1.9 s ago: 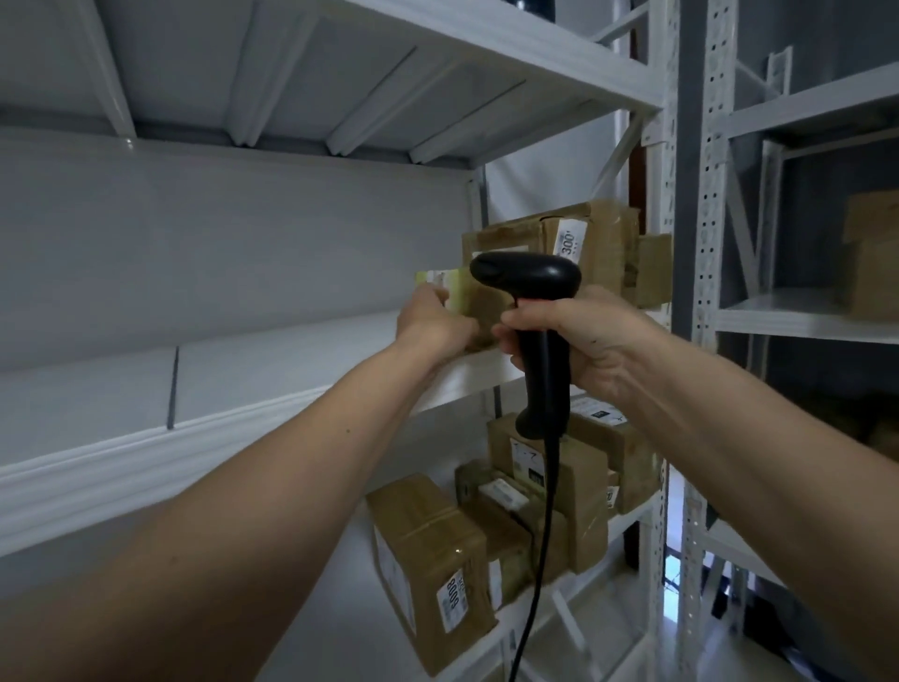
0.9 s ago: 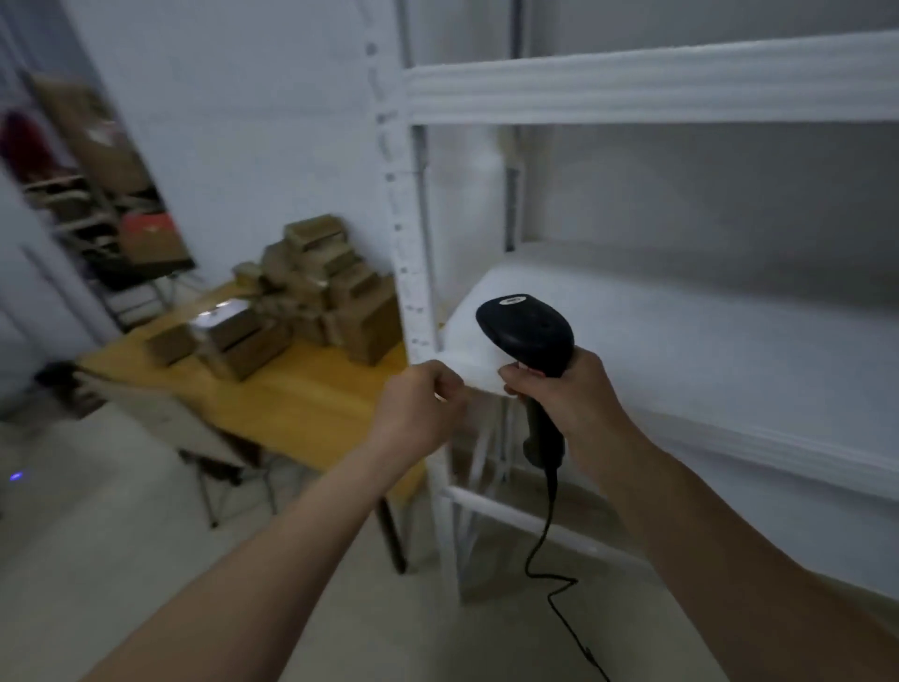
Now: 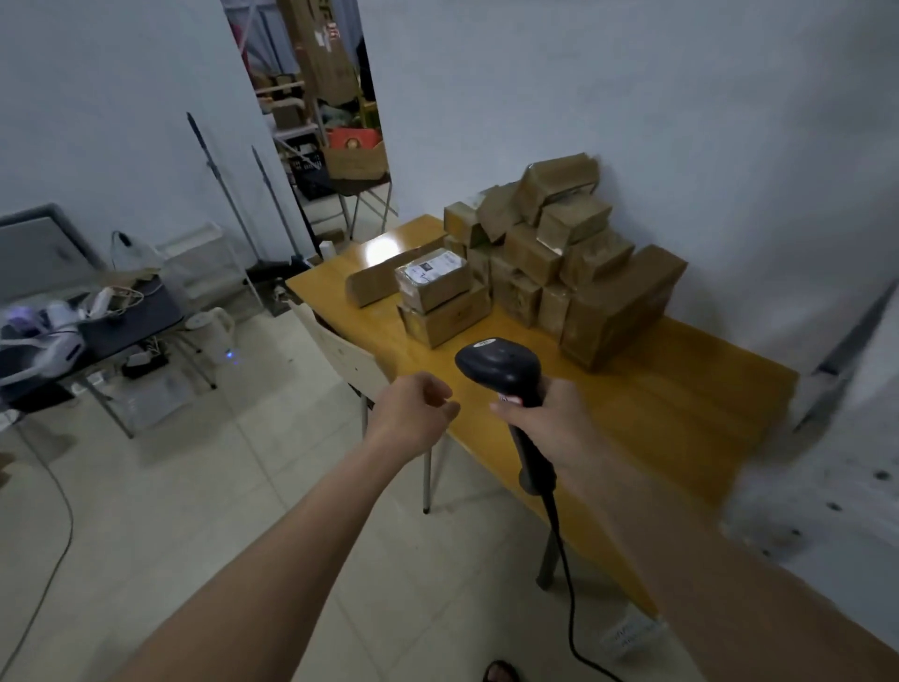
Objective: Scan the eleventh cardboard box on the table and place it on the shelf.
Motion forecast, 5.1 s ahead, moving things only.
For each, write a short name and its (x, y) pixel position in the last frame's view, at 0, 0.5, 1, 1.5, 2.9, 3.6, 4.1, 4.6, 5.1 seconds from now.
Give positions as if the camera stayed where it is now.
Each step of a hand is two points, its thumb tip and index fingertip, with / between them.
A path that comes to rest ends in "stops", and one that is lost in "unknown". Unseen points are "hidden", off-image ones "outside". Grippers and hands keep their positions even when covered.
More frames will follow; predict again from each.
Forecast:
black corded barcode scanner: (518, 401) (495, 320) (472, 292) (479, 291) (517, 315) (569, 378) outside hidden hidden
small cardboard box marked 4-3-4: (433, 278) (433, 278) (438, 270) (471, 288) (501, 304) (549, 360) (673, 608) outside hidden
left hand: (456, 399)/(450, 393) (434, 330)/(411, 306) (434, 298)/(412, 261) (467, 313)/(445, 277) (488, 326)/(493, 305) (519, 378)/(555, 363) (619, 613)/(688, 573) outside unknown
right hand: (489, 407)/(494, 402) (471, 318)/(477, 317) (455, 288)/(463, 281) (464, 287)/(471, 281) (505, 302)/(504, 300) (559, 366)/(561, 360) (706, 679)/(717, 680) unknown

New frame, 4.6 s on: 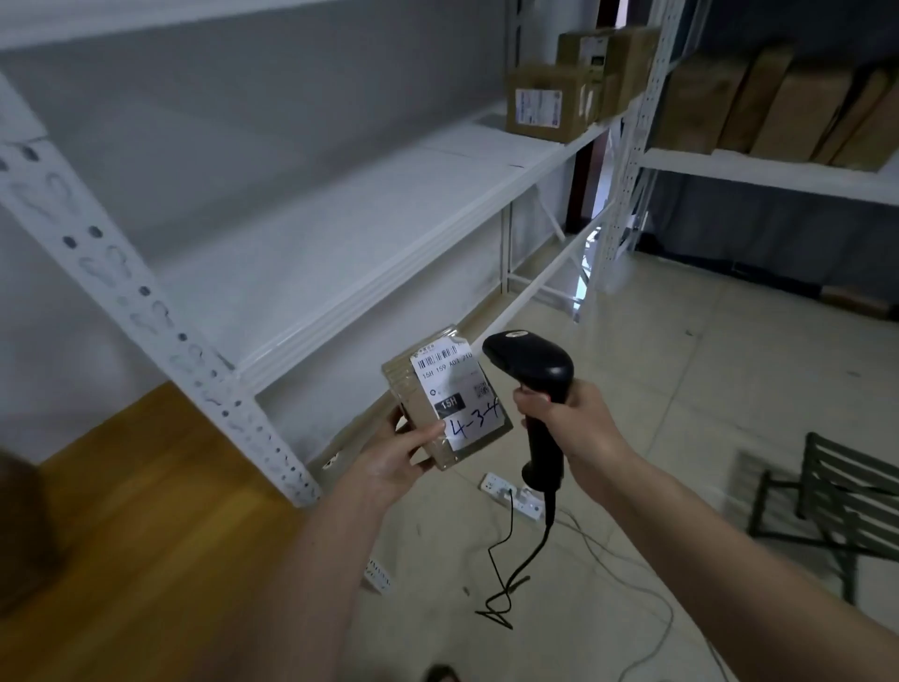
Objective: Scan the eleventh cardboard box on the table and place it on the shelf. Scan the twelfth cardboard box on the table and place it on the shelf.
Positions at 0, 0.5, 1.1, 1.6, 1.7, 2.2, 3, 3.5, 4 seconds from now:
black corded barcode scanner: (541, 398) (594, 224) (597, 117) (574, 91) (571, 99) (588, 93) (512, 153) (414, 319) (274, 589)
small cardboard box marked 4-3-4: (448, 398) (518, 217) (549, 103) (553, 86) (554, 88) (571, 72) (566, 82) hidden hidden
left hand: (451, 433)/(432, 398) (492, 251)/(506, 262) (516, 141)/(538, 150) (530, 134)/(507, 131) (536, 141)/(514, 133) (559, 134)/(518, 97) (462, 199)/(438, 174) (379, 432)/(335, 427) outside
right hand: (513, 398)/(515, 393) (570, 222)/(575, 219) (583, 116)/(588, 108) (564, 93)/(564, 85) (561, 98)/(559, 96) (573, 98)/(579, 84) (503, 160)/(502, 159) (410, 342)/(411, 335) (261, 639)/(251, 631)

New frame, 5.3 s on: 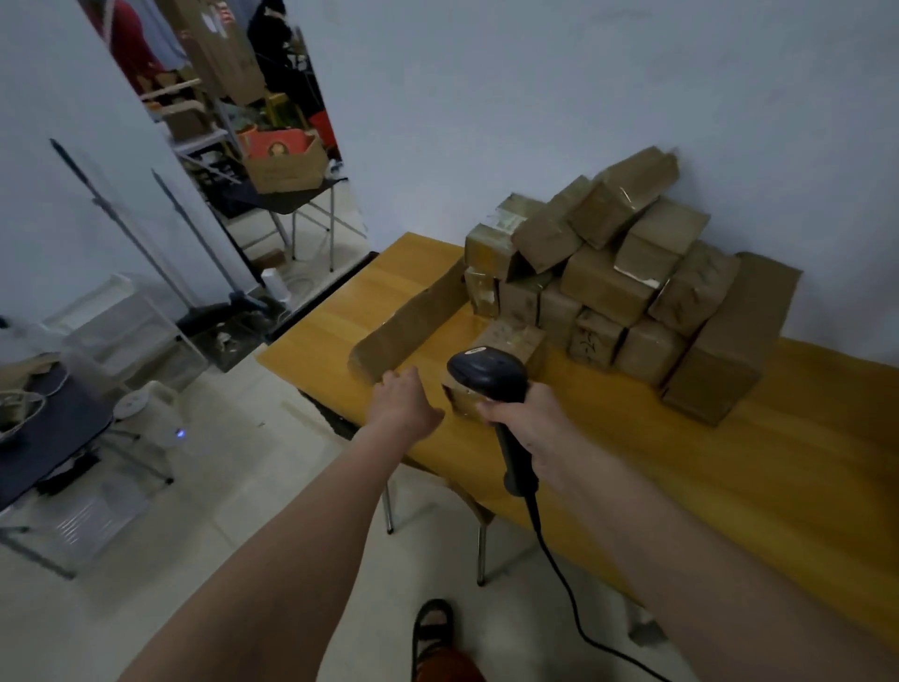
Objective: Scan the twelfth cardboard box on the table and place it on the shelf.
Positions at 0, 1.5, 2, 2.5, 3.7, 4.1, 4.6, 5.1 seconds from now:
black corded barcode scanner: (506, 408) (463, 367) (482, 384) (524, 386) (528, 328) (596, 317) (729, 376) outside
long narrow cardboard box: (412, 323) (435, 362) (458, 370) (480, 370) (487, 276) (564, 273) (660, 314) (766, 437)
left hand: (442, 409)/(409, 374) (427, 376)/(418, 388) (473, 373)/(457, 389) (504, 368)/(483, 383) (511, 325)/(453, 306) (575, 327)/(514, 300) (674, 378)/(604, 335) (805, 513)/(744, 420)
right hand: (476, 409)/(480, 407) (441, 363)/(454, 354) (459, 374)/(471, 374) (501, 376)/(512, 374) (503, 325)/(503, 318) (567, 300)/(567, 291) (692, 349)/(694, 344) (881, 502)/(888, 507)

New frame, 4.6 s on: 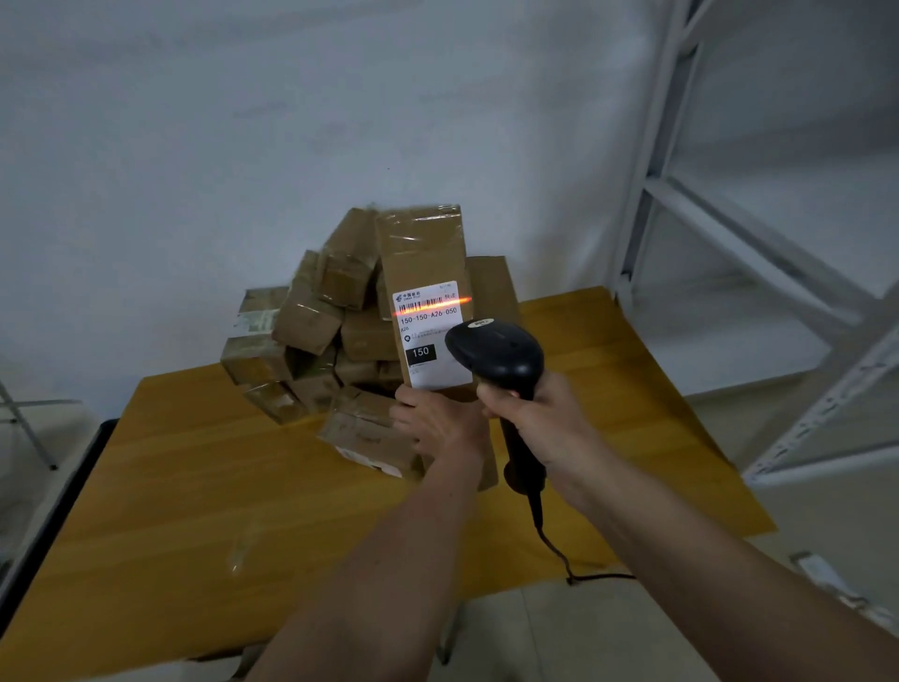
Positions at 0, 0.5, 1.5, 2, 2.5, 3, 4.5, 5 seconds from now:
black corded barcode scanner: (511, 394) (675, 430) outside outside hidden hidden hidden hidden
long narrow cardboard box: (437, 345) (577, 400) outside hidden hidden hidden hidden hidden
left hand: (477, 393)/(407, 390) (605, 441)/(536, 394) outside outside unknown
right hand: (476, 386)/(475, 383) (634, 419)/(639, 422) outside outside unknown

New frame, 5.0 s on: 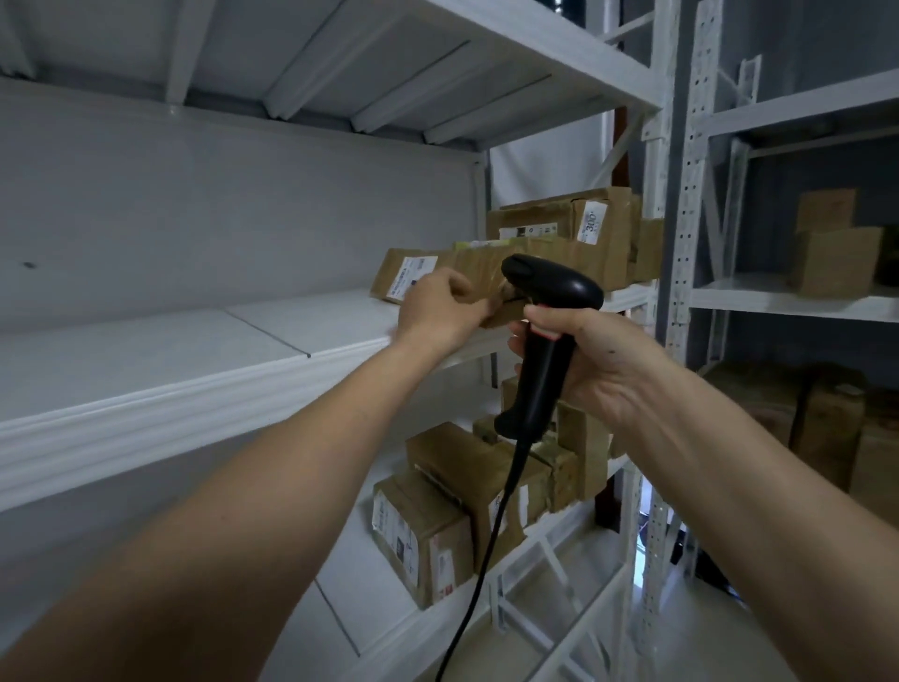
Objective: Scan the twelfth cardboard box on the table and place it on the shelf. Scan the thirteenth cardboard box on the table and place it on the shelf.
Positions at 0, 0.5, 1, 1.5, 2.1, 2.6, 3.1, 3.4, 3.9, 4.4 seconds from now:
black corded barcode scanner: (548, 333) (247, 507) hidden hidden hidden hidden hidden hidden hidden hidden
long narrow cardboard box: (447, 278) (378, 324) hidden hidden hidden hidden hidden hidden hidden hidden
left hand: (499, 299)/(478, 286) (192, 557)/(196, 558) unknown
right hand: (521, 319)/(523, 312) (188, 501)/(203, 478) unknown

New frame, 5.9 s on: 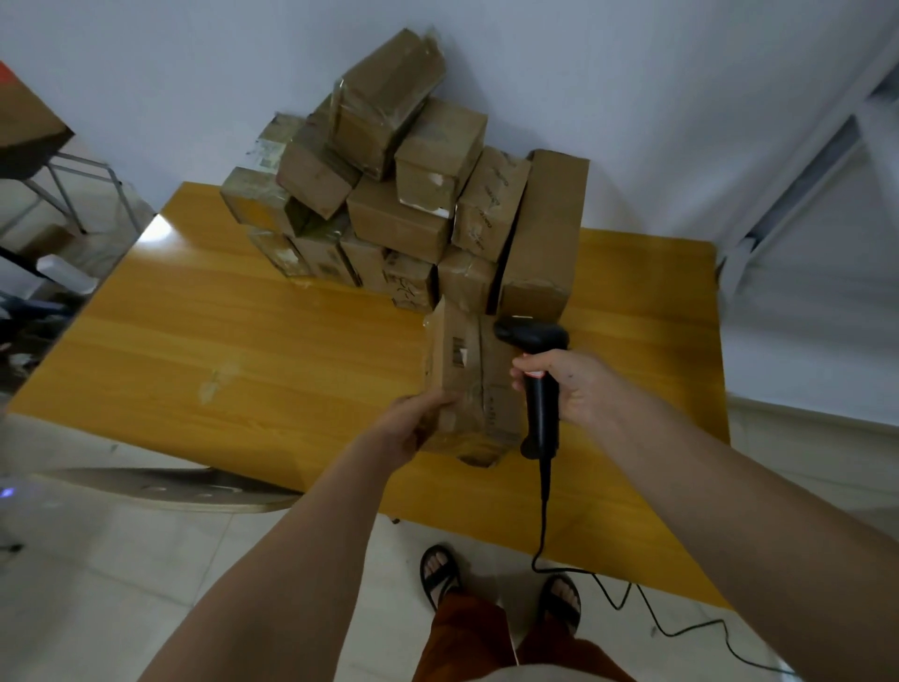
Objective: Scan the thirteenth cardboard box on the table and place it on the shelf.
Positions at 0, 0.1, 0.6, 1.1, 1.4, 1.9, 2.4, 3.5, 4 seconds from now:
black corded barcode scanner: (539, 375) (542, 374) (545, 387) (566, 388) (565, 357) (560, 334) (544, 311) (560, 322) (619, 351)
taped cardboard box labeled 070: (472, 384) (473, 387) (450, 419) (470, 389) (483, 354) (465, 324) (427, 259) (434, 257) (468, 273)
left hand: (459, 394)/(451, 403) (452, 399)/(451, 406) (473, 421)/(406, 392) (481, 417)/(454, 403) (490, 399)/(470, 368) (489, 376)/(451, 322) (456, 316)/(403, 260) (465, 316)/(397, 255) (503, 335)/(435, 278)
right hand: (507, 368)/(513, 366) (509, 368)/(516, 365) (510, 383)/(518, 381) (528, 385)/(535, 378) (524, 354)/(531, 344) (511, 332)/(520, 318) (498, 309)/(500, 317) (507, 322)/(509, 314) (567, 345)/(567, 336)

